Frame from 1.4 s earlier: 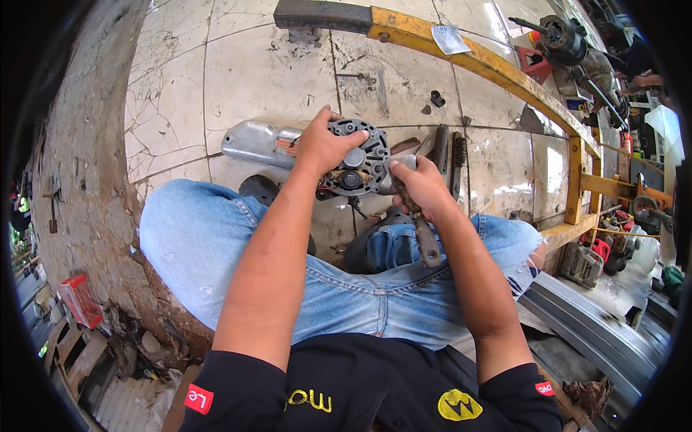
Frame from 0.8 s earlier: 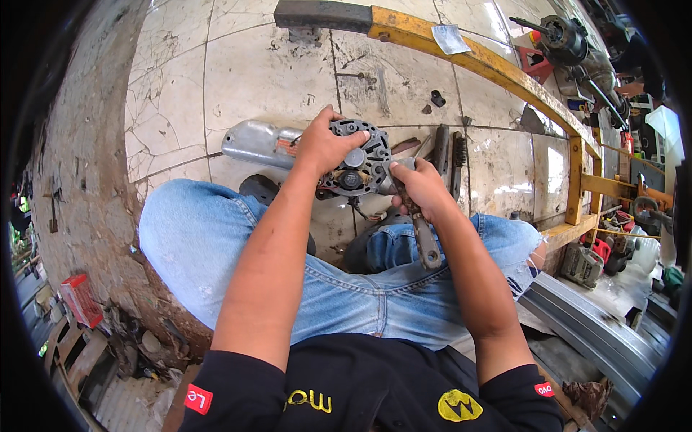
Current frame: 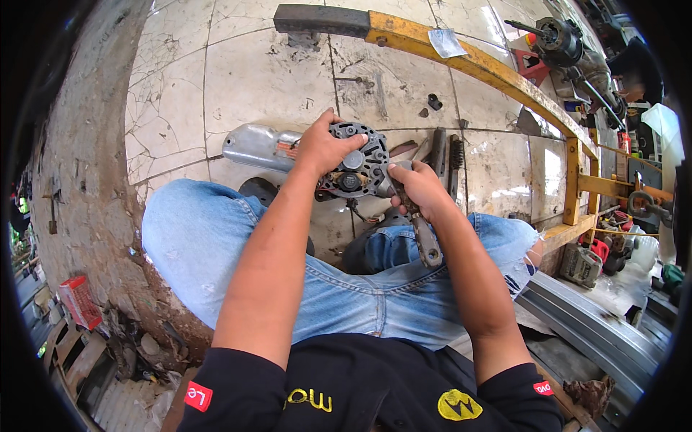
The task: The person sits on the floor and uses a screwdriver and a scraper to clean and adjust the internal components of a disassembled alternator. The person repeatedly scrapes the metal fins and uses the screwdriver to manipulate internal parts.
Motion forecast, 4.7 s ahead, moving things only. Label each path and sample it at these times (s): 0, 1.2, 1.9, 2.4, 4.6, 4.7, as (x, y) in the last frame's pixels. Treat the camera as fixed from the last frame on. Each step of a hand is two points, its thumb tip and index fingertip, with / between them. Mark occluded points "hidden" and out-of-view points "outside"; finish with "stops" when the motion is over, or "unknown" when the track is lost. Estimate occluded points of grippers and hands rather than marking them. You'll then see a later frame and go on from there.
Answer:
metal scraper with worn handle: (415, 214) (417, 218) (415, 217) (415, 216) (436, 163) (434, 163)
right hand: (389, 166)/(393, 174) (390, 169)/(394, 177) (389, 167)/(392, 173) (390, 169)/(392, 175) (392, 156)/(406, 144) (391, 157)/(405, 146)

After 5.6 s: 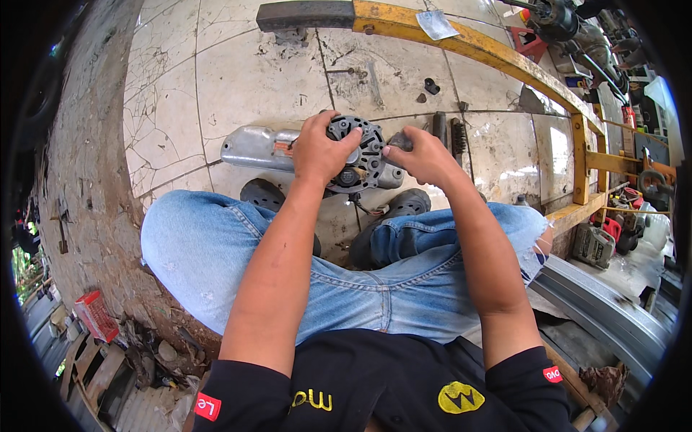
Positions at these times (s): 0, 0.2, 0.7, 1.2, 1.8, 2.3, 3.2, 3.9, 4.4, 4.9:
left hand: (357, 132)/(331, 116) (357, 131)/(333, 116) (356, 131)/(333, 117) (354, 129)/(331, 115) (353, 130)/(332, 117) (355, 129)/(330, 117) (339, 127)/(312, 120) (349, 138)/(318, 118) stops
right hand: (385, 149)/(402, 147) (385, 149)/(402, 148) (384, 151)/(401, 143) (382, 149)/(399, 141) (384, 149)/(401, 144) (400, 138)/(412, 121) (381, 149)/(384, 120) stops

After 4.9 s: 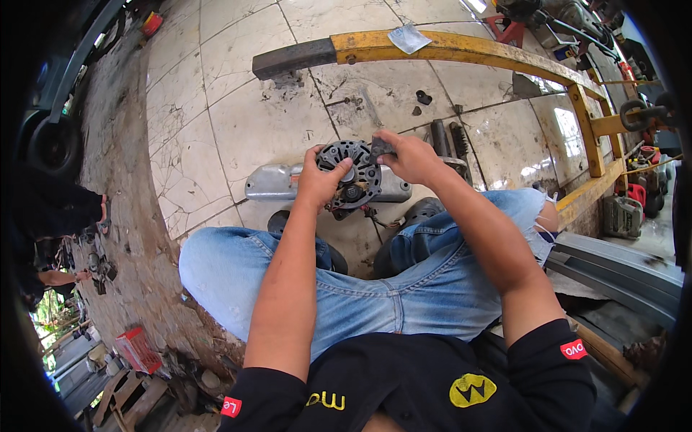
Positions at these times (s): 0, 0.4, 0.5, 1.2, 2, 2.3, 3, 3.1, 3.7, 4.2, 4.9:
metal scraper with worn handle: (416, 157) (418, 159) (419, 159) (418, 157) (420, 158) (436, 146) (454, 180) stops
brown folded sandpaper strip: hidden hidden hidden hidden hidden (406, 151) (406, 151) (405, 151) (403, 121) (398, 164) (389, 171)
left hand: (350, 161)/(325, 149) (352, 160)/(325, 147) (352, 161)/(327, 147) (353, 162)/(328, 147) (356, 162)/(330, 148) (355, 163)/(329, 148) (359, 169)/(333, 152) (360, 171)/(334, 152) (360, 169)/(335, 152) (360, 161)/(332, 146) (363, 163)/(336, 146)
right hand: (381, 161)/(377, 138) (381, 161)/(378, 138) (383, 163)/(379, 141) (384, 163)/(382, 140) (386, 165)/(381, 142) (415, 132)/(415, 116) (425, 161)/(420, 157) (417, 159)/(410, 155) (400, 119)/(407, 115) (390, 156)/(395, 153) (389, 156)/(388, 155)

